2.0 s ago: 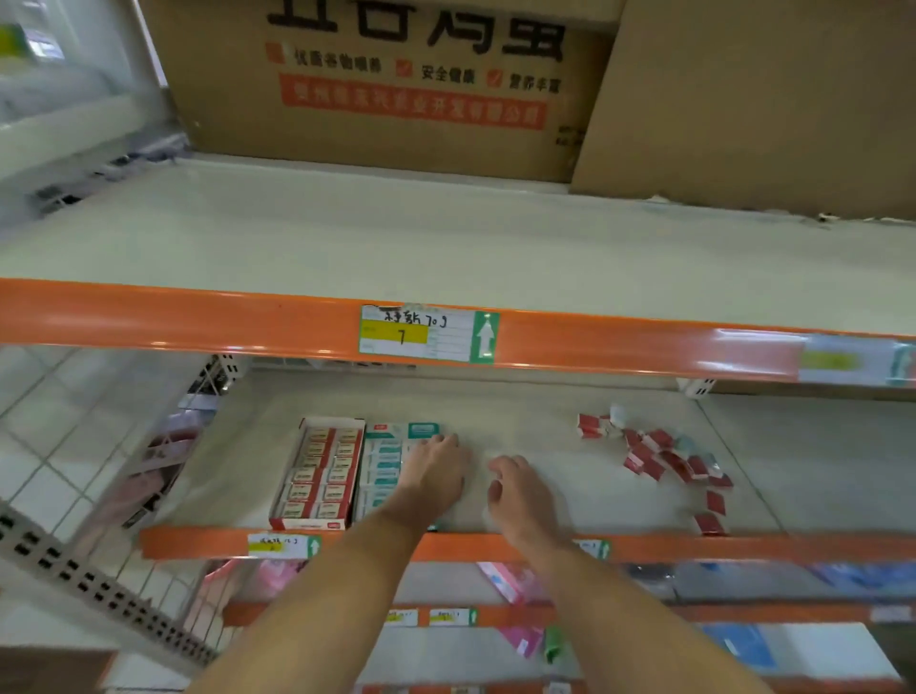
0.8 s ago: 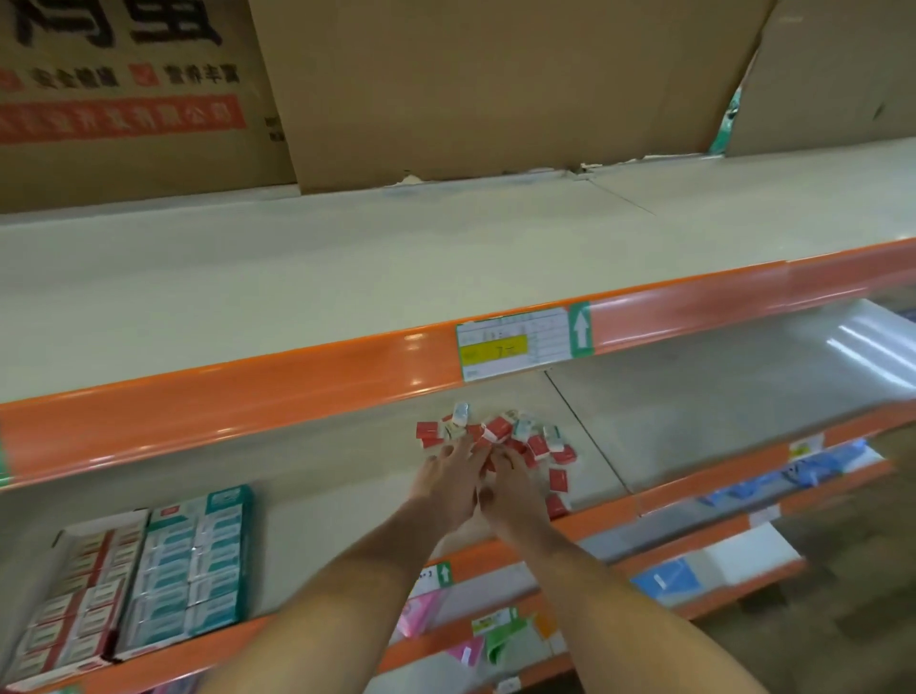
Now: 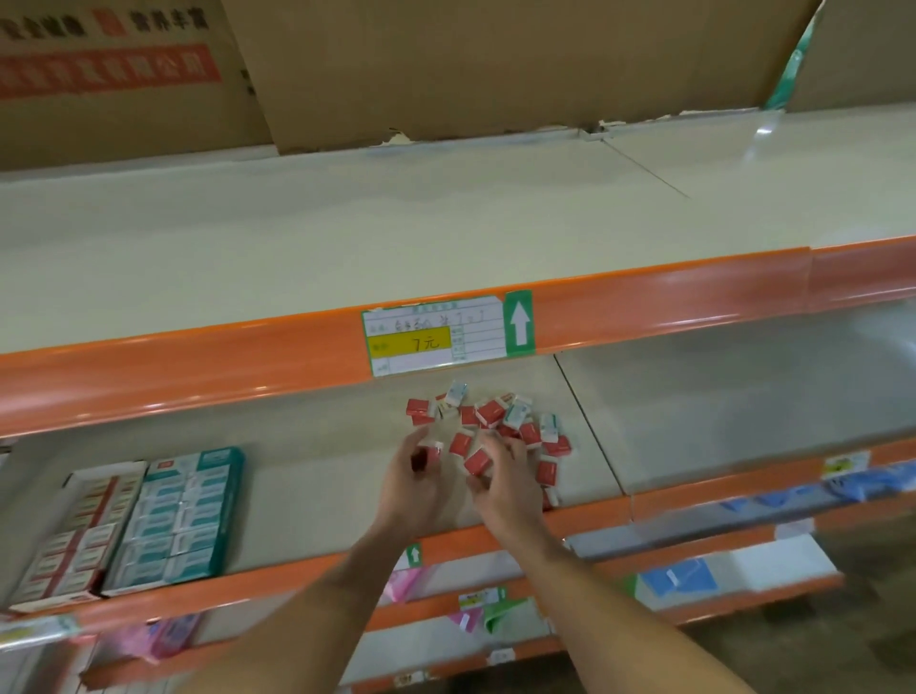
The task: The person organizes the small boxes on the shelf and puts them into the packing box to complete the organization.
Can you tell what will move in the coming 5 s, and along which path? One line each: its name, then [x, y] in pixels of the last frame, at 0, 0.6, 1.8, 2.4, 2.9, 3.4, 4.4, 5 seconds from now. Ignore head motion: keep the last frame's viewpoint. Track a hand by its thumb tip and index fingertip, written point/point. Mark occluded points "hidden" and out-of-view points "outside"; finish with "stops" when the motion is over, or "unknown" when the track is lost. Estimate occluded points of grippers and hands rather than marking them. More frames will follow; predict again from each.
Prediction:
small red box: [426, 456] [401, 481] [392, 508] [356, 496] [183, 514] hidden hidden [51, 502]
small red box: [478, 462] [435, 488] [440, 489] [402, 492] [261, 493] [119, 509] [98, 493] [94, 490]
left hand: [441, 451]/[434, 430] [409, 498]/[405, 474] [391, 530]/[391, 497] [355, 505]/[360, 479] [178, 523]/[188, 490] [55, 534]/[78, 495] [54, 519]/[79, 507] outside/[33, 480]
right hand: [469, 474]/[475, 432] [429, 498]/[446, 464] [432, 501]/[436, 475] [389, 502]/[399, 479] [247, 505]/[254, 483] [107, 521]/[121, 493] [98, 513]/[103, 500] [81, 538]/[91, 499]

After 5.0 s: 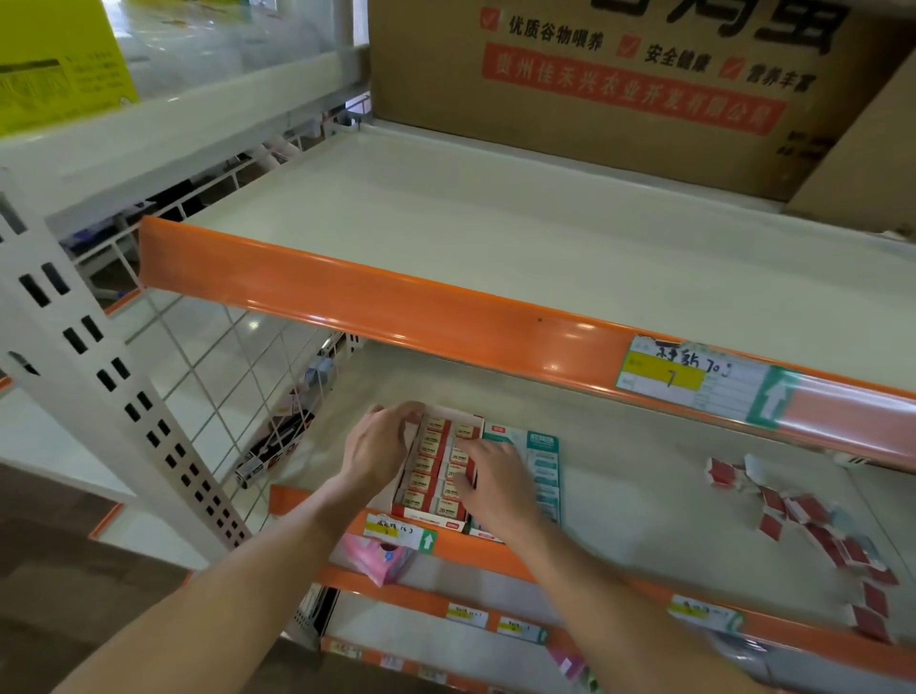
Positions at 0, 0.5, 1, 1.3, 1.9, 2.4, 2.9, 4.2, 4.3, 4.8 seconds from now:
small red box: [770, 527] [770, 527] [770, 527] [770, 527] [770, 527] [764, 533] [737, 539] [723, 539] [721, 537] [731, 559]
small teal box: [847, 526] [847, 526] [847, 526] [847, 526] hidden hidden [813, 550] [776, 571] stops
left hand: [395, 421]/[422, 402] [455, 454]/[479, 430] [586, 501]/[598, 481] [656, 534]/[668, 510] [778, 575]/[790, 535] [776, 570]/[778, 549] [765, 548]/[750, 523] [727, 547]/[726, 525] [722, 548]/[722, 521] [750, 560]/[752, 530]
right hand: [453, 471]/[455, 437] [498, 470]/[498, 447] [607, 516]/[604, 487] [684, 544]/[684, 511] [818, 563]/[854, 527] [821, 562]/[813, 526] [804, 552]/[810, 545] [772, 586]/[784, 563] [771, 586]/[779, 556] [775, 576]/[774, 547]

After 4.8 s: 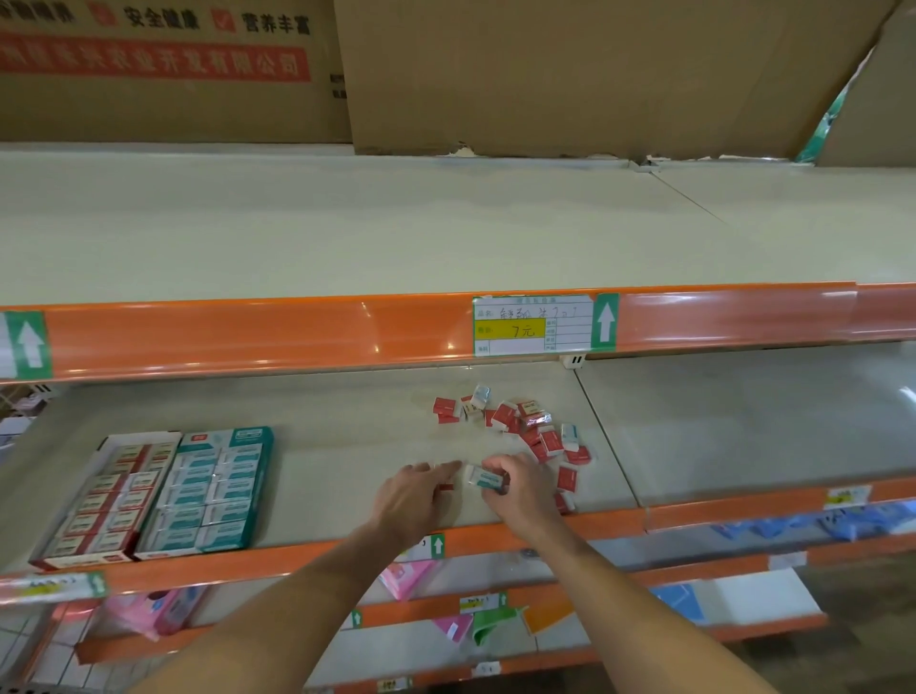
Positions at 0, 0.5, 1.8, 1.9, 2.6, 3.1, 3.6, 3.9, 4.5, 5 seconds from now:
small red box: [444, 486] [427, 480] [184, 467] [168, 463] hidden hidden hidden hidden hidden hidden
small teal box: [487, 478] [479, 475] [204, 464] [184, 466] [151, 456] hidden hidden hidden hidden hidden
left hand: [449, 482]/[457, 453] [434, 482]/[432, 467] [169, 480]/[179, 457] [150, 480]/[165, 450] [126, 459]/[152, 428] [123, 467]/[150, 432] [142, 482]/[157, 458] [141, 499]/[154, 476] [135, 497]/[152, 473] [146, 481]/[163, 460]
right hand: [483, 488]/[483, 462] [476, 482]/[477, 461] [220, 471]/[227, 448] [203, 469]/[209, 444] [177, 458]/[189, 434] [183, 469]/[189, 444] [197, 499]/[196, 471] [184, 528]/[187, 499] [176, 518]/[183, 485] [236, 487]/[228, 472]

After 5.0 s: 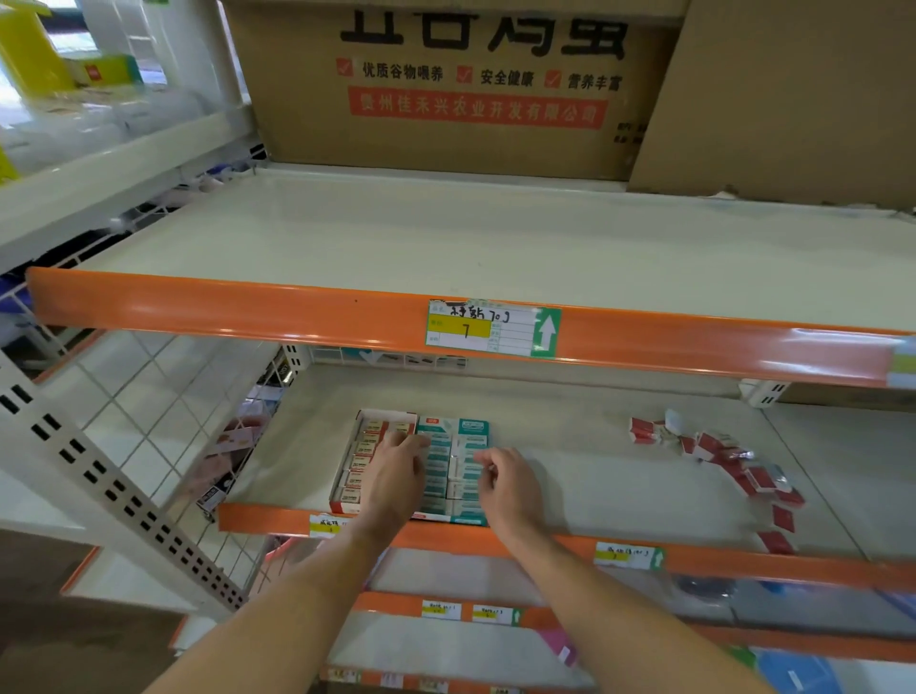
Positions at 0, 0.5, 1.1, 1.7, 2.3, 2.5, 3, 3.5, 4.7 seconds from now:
small red box: [774, 542] [774, 542] [774, 542] [774, 542] [768, 533] [763, 531] [727, 524] [737, 511] [719, 512]
small red box: [783, 518] [783, 518] [783, 518] [783, 518] [779, 514] [776, 515] [752, 521] [765, 511] [758, 525]
left hand: [421, 451]/[429, 436] [525, 483]/[538, 468] [630, 512]/[640, 499] [774, 552]/[773, 549] [775, 543]/[775, 543] [773, 540]/[770, 532] [710, 527]/[734, 522] [746, 514]/[704, 486] [705, 496]/[699, 482]
right hand: [483, 470]/[475, 455] [563, 496]/[553, 484] [670, 521]/[662, 501] [780, 535]/[785, 509] [770, 536]/[767, 497] [762, 541]/[754, 503] [747, 532]/[771, 518] [757, 520]/[772, 511] [754, 530]/[751, 506]

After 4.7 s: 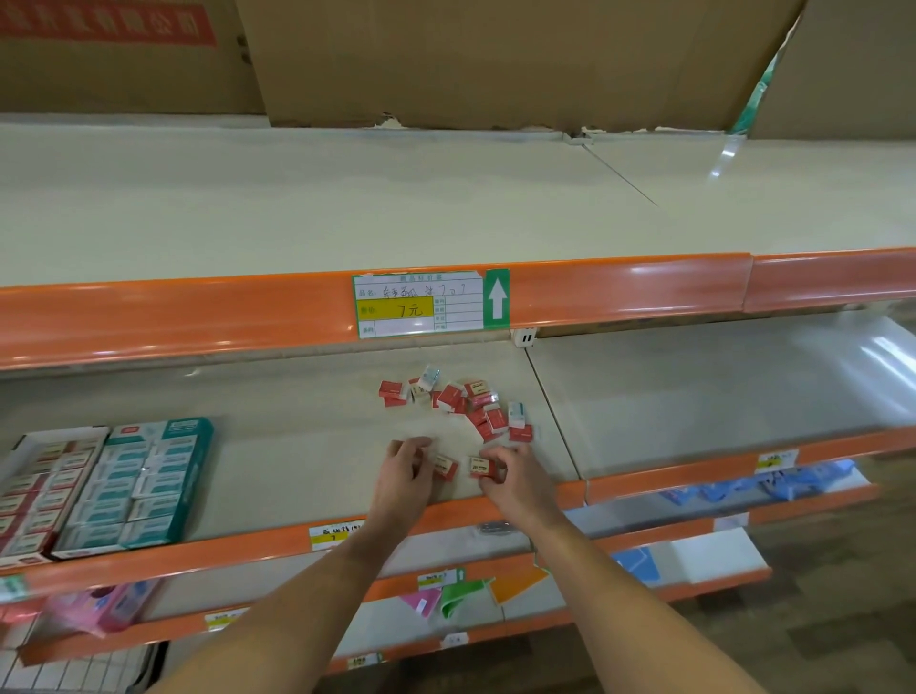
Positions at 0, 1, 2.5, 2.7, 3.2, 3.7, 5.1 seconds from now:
small red box: [444, 465] [390, 469] hidden hidden [22, 451] [27, 461] hidden
small red box: [484, 468] [428, 469] [108, 465] [88, 463] [82, 439] [81, 439] [75, 444]
left hand: [427, 452]/[430, 438] [386, 480]/[391, 459] [3, 466]/[26, 474] outside/[22, 455] [14, 444]/[38, 438] [25, 457]/[45, 447] [167, 463]/[192, 454]
right hand: [477, 475]/[481, 450] [419, 479]/[427, 458] [84, 475]/[103, 449] [72, 466]/[85, 438] [67, 445]/[77, 424] [72, 443]/[66, 425] [239, 471]/[245, 449]

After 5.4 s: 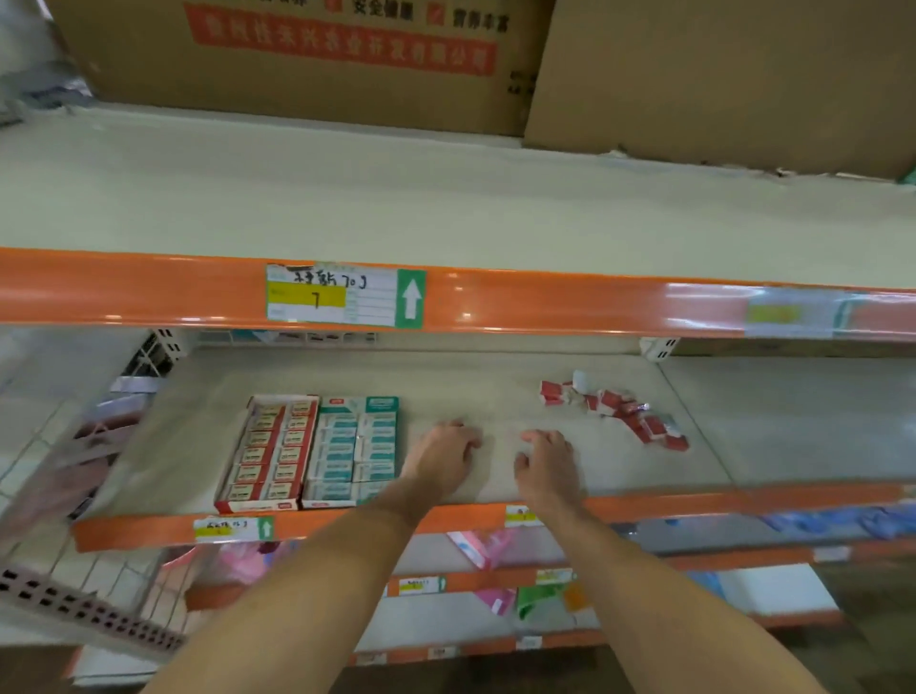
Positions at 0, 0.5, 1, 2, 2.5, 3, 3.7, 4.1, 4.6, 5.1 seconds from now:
small red box: hidden [653, 427] [653, 427] [603, 450] [595, 456] [591, 461] [578, 459] [578, 459] [576, 462] [492, 471]
small teal box: hidden [679, 425] [671, 432] [655, 446] [651, 451] [647, 453] [640, 452] [646, 456] [635, 461] [543, 461]
left hand: [467, 446]/[480, 443] [543, 456]/[553, 446] [611, 469]/[620, 440] [612, 457]/[610, 447] [604, 464]/[596, 433] [619, 466]/[598, 436] [591, 472]/[584, 441] [594, 468]/[588, 445] [596, 468]/[585, 446] [489, 478]/[501, 453]
right hand: [525, 453]/[525, 435] [594, 453]/[590, 433] [642, 449]/[672, 412] [627, 450]/[636, 437] [633, 473]/[625, 429] [624, 467]/[625, 434] [637, 446]/[627, 441] [621, 464]/[623, 441] [619, 471]/[616, 448] [534, 474]/[529, 452]

